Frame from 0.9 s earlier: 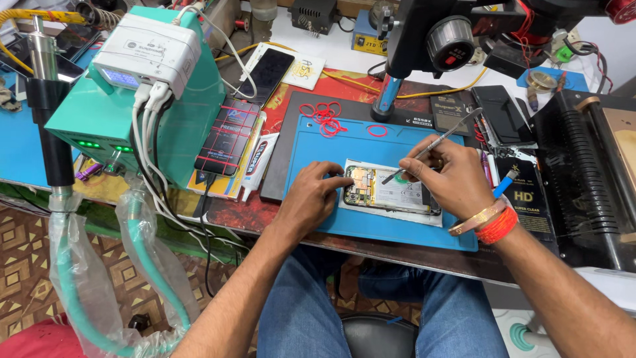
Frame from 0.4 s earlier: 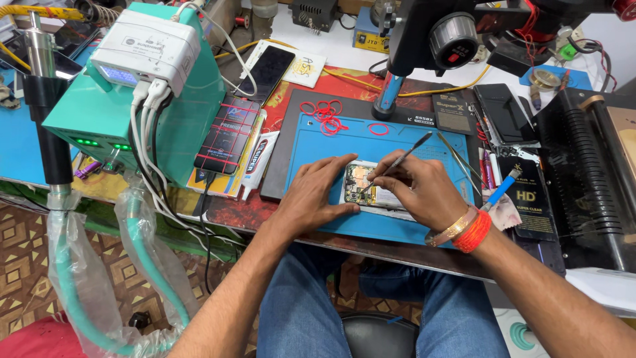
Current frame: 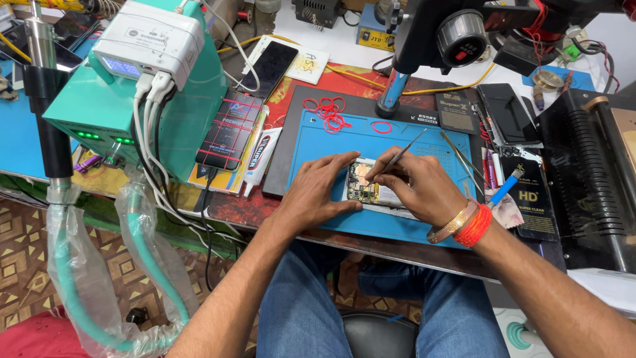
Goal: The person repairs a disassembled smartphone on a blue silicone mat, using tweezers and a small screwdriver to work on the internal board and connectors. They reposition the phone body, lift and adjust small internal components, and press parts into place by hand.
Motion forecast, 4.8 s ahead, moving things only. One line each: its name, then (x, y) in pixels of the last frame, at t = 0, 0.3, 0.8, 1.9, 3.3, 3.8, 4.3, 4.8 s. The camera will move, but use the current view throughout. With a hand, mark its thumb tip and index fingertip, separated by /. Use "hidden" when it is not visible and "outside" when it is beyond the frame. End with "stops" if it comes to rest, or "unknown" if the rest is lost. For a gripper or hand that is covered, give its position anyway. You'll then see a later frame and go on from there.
thin metal pry tool: (396, 158) (394, 158) (386, 159) (373, 164) (442, 159) stops
right hand: (378, 178)/(376, 172) (378, 178)/(375, 172) (371, 180)/(368, 171) (364, 186)/(362, 177) (452, 186)/(454, 182) (447, 189)/(455, 180) (411, 221)/(414, 174) (408, 219)/(417, 171)

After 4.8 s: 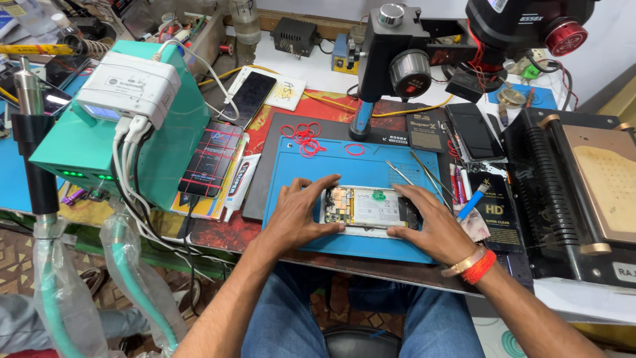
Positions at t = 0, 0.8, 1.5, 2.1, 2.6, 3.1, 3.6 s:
left hand: (342, 235)/(338, 176) (337, 237)/(332, 175) (336, 235)/(331, 173) (336, 232)/(333, 173) (333, 229)/(329, 175) stops
right hand: (390, 235)/(396, 187) (389, 243)/(401, 179) (387, 241)/(397, 186) (386, 240)/(399, 183) (383, 240)/(394, 186) (385, 239)/(392, 193) (480, 225)/(500, 198)

